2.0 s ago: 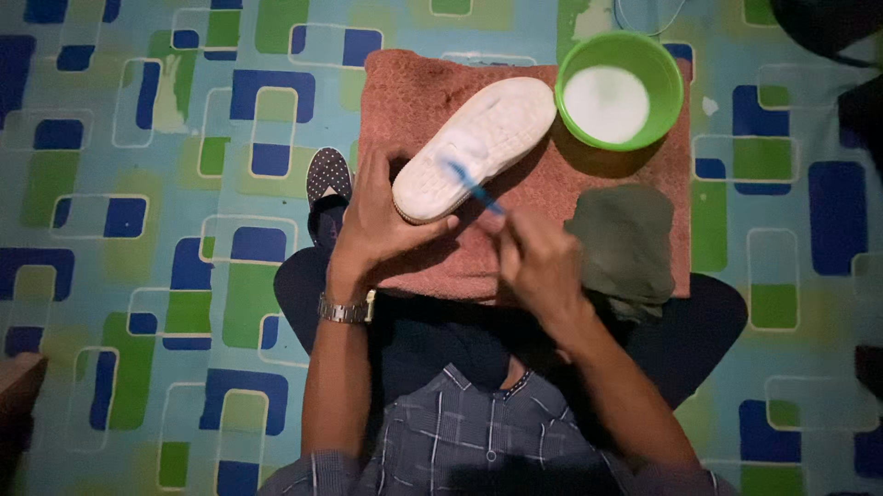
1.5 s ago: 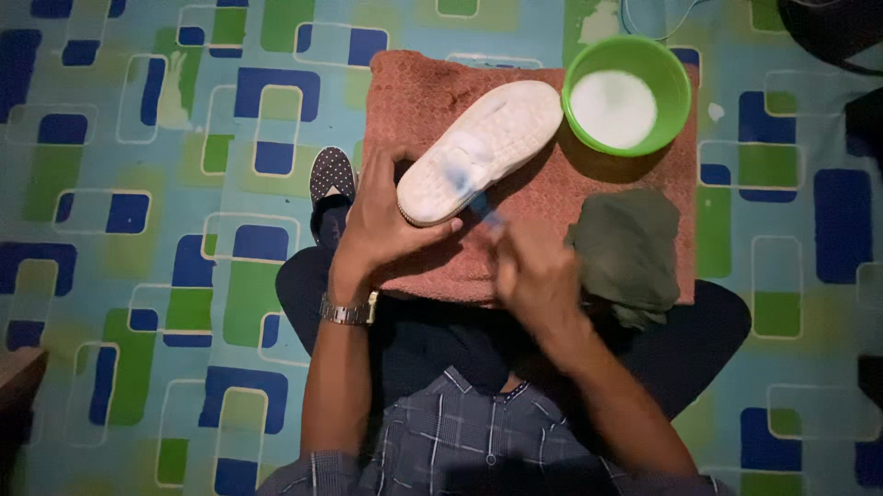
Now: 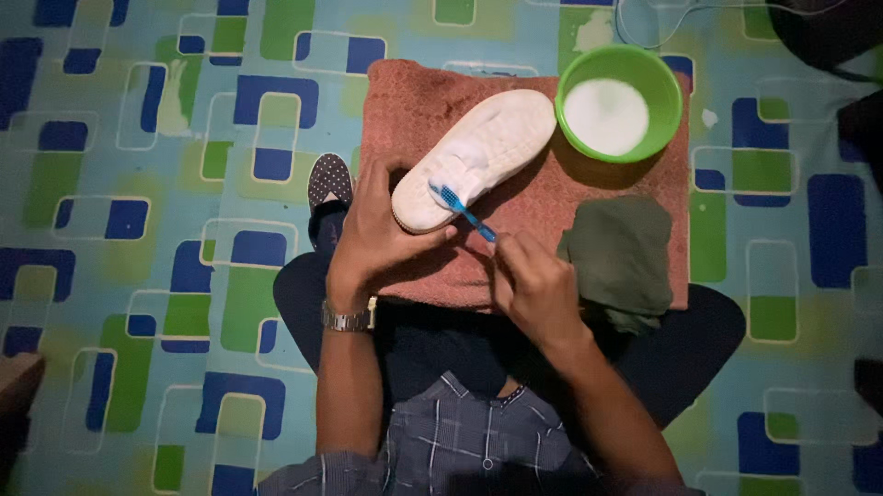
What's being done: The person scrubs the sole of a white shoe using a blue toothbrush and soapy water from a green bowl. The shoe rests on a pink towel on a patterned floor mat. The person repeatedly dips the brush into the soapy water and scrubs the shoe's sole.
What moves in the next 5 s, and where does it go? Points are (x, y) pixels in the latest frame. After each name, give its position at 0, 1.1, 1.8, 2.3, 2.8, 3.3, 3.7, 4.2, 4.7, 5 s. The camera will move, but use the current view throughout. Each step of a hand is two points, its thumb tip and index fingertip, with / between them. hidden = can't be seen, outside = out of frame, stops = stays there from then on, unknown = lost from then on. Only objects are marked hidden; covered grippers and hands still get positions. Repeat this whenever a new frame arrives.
white-soled shoe: (473, 158) (475, 158) (476, 158) (474, 163) (464, 170) (459, 175) (459, 173) (460, 174) (459, 173) (453, 168)
blue toothbrush: (469, 216) (505, 198) (511, 196) (536, 168) (506, 196) (524, 197) (551, 185) (524, 201) (541, 199) (569, 176)
left hand: (452, 237)/(412, 165) (453, 237)/(413, 167) (455, 239)/(413, 169) (453, 238)/(410, 167) (442, 236)/(399, 166) (430, 235)/(393, 163) (430, 236)/(393, 165) (431, 236)/(395, 164) (432, 239)/(394, 166) (424, 226)/(385, 160)
right hand: (497, 248)/(499, 252) (527, 233)/(530, 246) (530, 232)/(533, 241) (554, 201)/(554, 212) (527, 229)/(527, 232) (532, 226)/(537, 239) (555, 224)/(558, 237) (546, 228)/(547, 238) (551, 232)/(553, 248) (578, 206)/(585, 215)

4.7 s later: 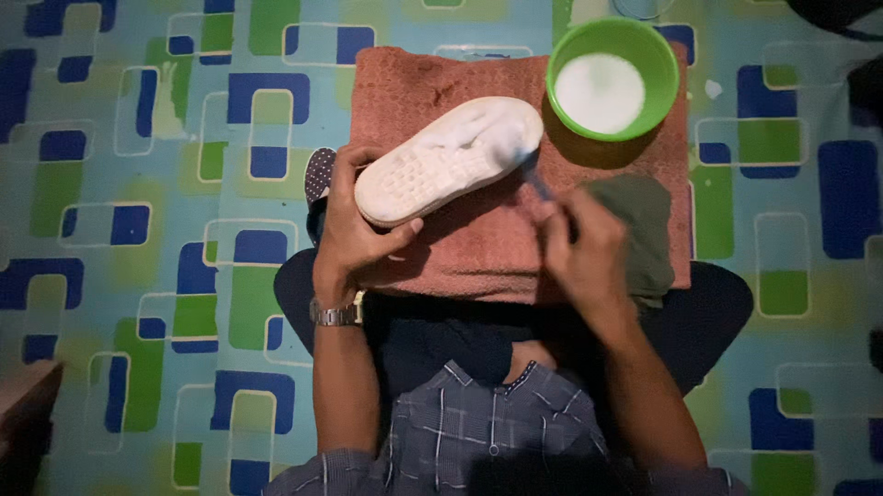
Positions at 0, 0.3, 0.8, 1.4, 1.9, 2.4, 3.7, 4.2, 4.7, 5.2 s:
blue toothbrush: (535, 180) (564, 155) (547, 161) (528, 177) (534, 165) (538, 153) (544, 178) (517, 175) (558, 180) (646, 83)
right hand: (547, 214)/(550, 231) (574, 187)/(581, 195) (548, 193)/(554, 202) (536, 209)/(542, 220) (547, 194)/(551, 194) (548, 178)/(554, 176) (558, 204)/(565, 214) (528, 206)/(538, 218) (588, 204)/(592, 216) (661, 109)/(675, 100)

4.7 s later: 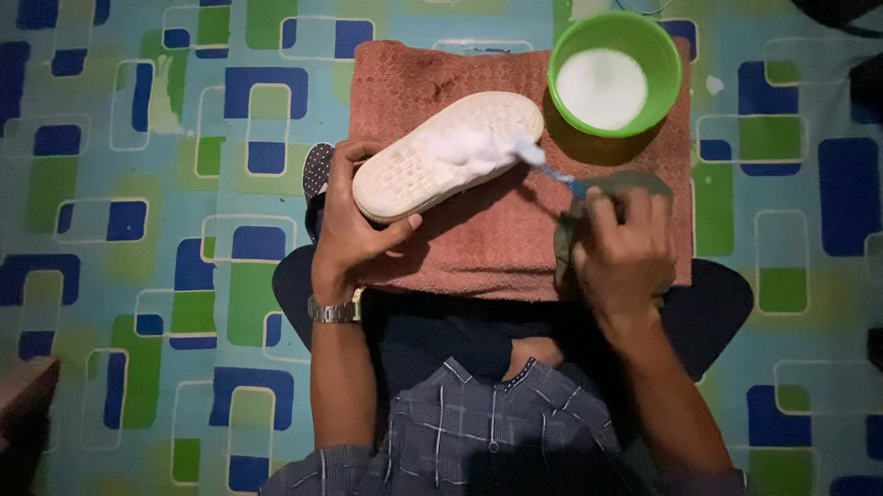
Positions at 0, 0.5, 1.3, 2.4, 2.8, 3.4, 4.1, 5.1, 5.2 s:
blue toothbrush: (559, 175) (648, 76) (627, 105) (536, 151) (514, 164) (503, 173) (502, 173) (504, 175) (522, 164)
right hand: (589, 199)/(593, 212) (663, 103)/(678, 94) (668, 117)/(663, 111) (549, 184)/(554, 185) (534, 194)/(533, 197) (533, 204)/(536, 213) (529, 205)/(532, 214) (532, 207)/(530, 208) (540, 200)/(538, 201)

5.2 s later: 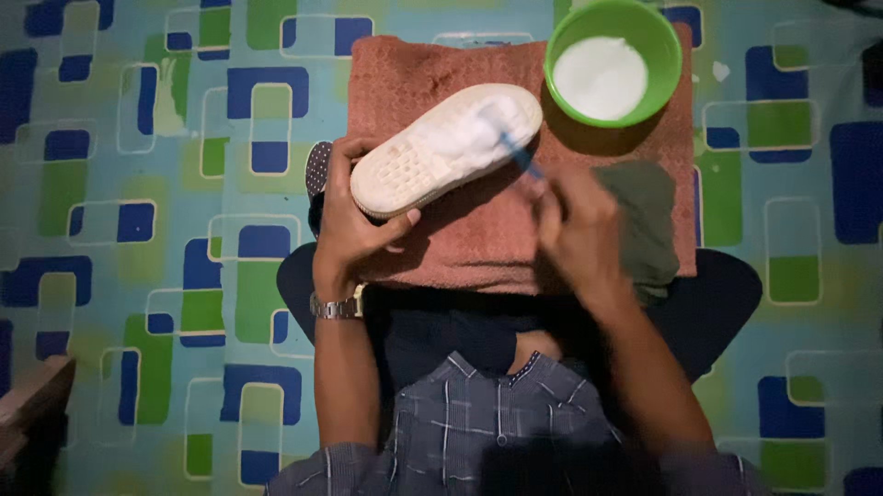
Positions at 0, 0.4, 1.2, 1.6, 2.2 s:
blue toothbrush: (521, 158) (531, 145) (516, 172) (524, 152) (529, 134)
right hand: (540, 194)/(538, 195) (542, 185)/(545, 194) (537, 196)/(539, 205) (540, 180)/(543, 191) (543, 165)/(549, 171)

